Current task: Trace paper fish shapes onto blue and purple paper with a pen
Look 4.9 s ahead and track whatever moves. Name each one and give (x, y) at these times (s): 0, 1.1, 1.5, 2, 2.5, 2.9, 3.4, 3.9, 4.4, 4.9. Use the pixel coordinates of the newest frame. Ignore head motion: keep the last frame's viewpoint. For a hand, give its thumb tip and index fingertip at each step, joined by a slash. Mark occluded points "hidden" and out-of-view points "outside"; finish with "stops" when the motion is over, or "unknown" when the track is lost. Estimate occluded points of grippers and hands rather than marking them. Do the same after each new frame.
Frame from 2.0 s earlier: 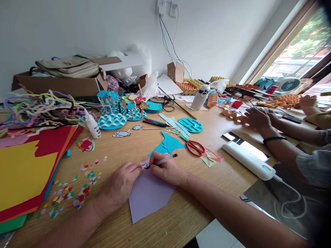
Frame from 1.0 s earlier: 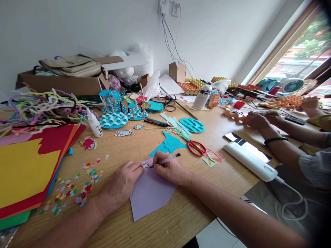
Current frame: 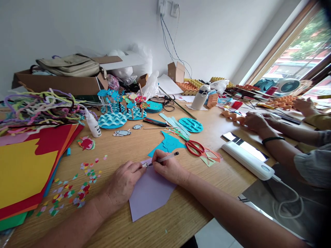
pen with black cap: (163, 159) (162, 160) (161, 162) (160, 163) (159, 167) (162, 165) (161, 163) (158, 168) (154, 170) (157, 170)
white paper fish template: (145, 165) (145, 165) (143, 166) (143, 167) (143, 168) (143, 167) (143, 167) (141, 169) stops
left hand: (141, 173)/(147, 170) (133, 171)/(143, 174) (132, 170)/(143, 174) (132, 170)/(143, 173) (136, 170)/(143, 174) (136, 170)/(143, 173) (132, 171)/(141, 173) (134, 171)/(142, 173) stops
right hand: (155, 164)/(154, 164) (154, 167)/(152, 166) (152, 167)/(151, 167) (152, 168)/(150, 169) (150, 171)/(147, 173) (151, 169)/(149, 171) (152, 167)/(150, 168) (148, 172)/(146, 174) (145, 174)/(142, 176) (148, 176)/(145, 177)

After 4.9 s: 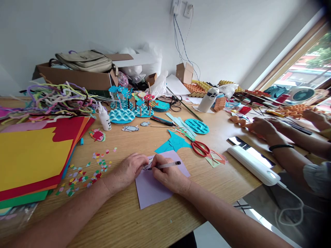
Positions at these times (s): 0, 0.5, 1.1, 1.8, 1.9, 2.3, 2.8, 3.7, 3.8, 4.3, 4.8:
right hand: (156, 170)/(154, 170) (154, 171)/(152, 171) (153, 169)/(150, 170) (153, 170)/(150, 170) (154, 169)/(151, 170) (156, 168)/(155, 168) (155, 168)/(154, 169) (152, 161)/(148, 163) (151, 161)/(148, 163) (156, 165)/(154, 167) (151, 168)/(149, 169)

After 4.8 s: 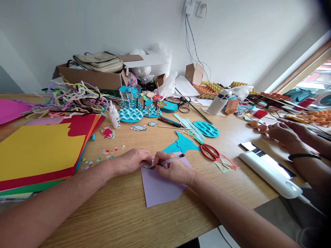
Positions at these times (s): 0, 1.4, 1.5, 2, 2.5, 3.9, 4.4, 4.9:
pen with black cap: (168, 161) (163, 165) (163, 164) (167, 161) (181, 152) (168, 162) (165, 163) (165, 163)
right hand: (159, 168)/(156, 169) (151, 167)/(149, 168) (151, 168)/(149, 168) (158, 168)/(156, 168) (166, 152)/(165, 153) (156, 167)/(154, 167) stops

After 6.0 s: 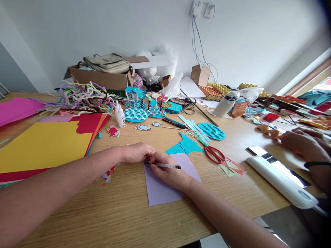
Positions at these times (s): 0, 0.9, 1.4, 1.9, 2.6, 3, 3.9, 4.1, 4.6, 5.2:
pen with black cap: (163, 165) (178, 163) (172, 164) (172, 164) (182, 158) (186, 156) (169, 173) stops
white paper fish template: (148, 162) (156, 163) (155, 163) (156, 163) (152, 137) stops
left hand: (147, 158)/(148, 166) (149, 161)/(155, 166) (151, 169)/(159, 161) (152, 168)/(159, 162) (155, 134)/(154, 133) (145, 158)/(150, 165) (144, 179)/(155, 180) stops
right hand: (153, 165)/(151, 166) (169, 158)/(164, 155) (168, 166)/(161, 158) (168, 167)/(162, 158) (173, 151)/(168, 151) (177, 151)/(174, 149) (159, 168)/(157, 168) (158, 168)/(155, 168) stops

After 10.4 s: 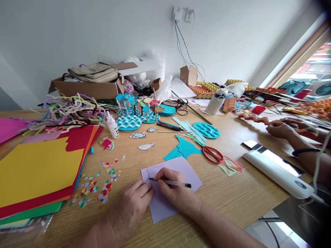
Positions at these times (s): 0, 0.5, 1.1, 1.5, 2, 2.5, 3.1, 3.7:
right hand: (161, 181)/(156, 183) (161, 181)/(156, 182) (160, 179)/(154, 178) (159, 178)/(152, 177) (162, 181)/(155, 181) (160, 179)/(153, 177) (162, 181)/(155, 180) (159, 178)/(152, 177)

